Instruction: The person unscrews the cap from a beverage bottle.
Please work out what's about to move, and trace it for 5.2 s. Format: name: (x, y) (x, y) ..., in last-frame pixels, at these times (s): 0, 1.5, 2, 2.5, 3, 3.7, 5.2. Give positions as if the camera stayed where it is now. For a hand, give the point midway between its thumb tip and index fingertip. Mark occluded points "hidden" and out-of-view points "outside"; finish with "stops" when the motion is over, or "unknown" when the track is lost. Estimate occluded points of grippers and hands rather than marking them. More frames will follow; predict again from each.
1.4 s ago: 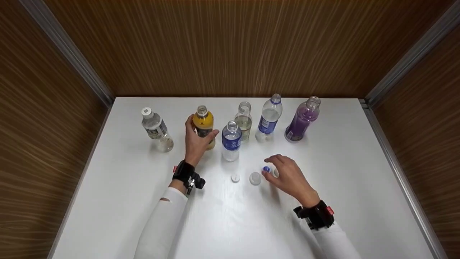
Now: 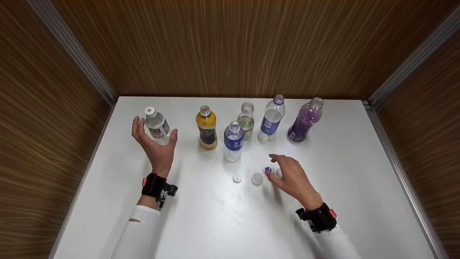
clear bottle with black-and-white label: (159, 129) (162, 135) (172, 144) (204, 158) (218, 165) (223, 166) (223, 166)
white bottle cap with printed top: (149, 111) (157, 116) (172, 125) (215, 146) (239, 156) hidden (251, 158)
left hand: (165, 122) (169, 125) (182, 134) (213, 150) (231, 159) (236, 161) (236, 161)
right hand: (272, 162) (271, 163) (269, 161) (269, 154) (260, 148) (250, 153) (252, 146)

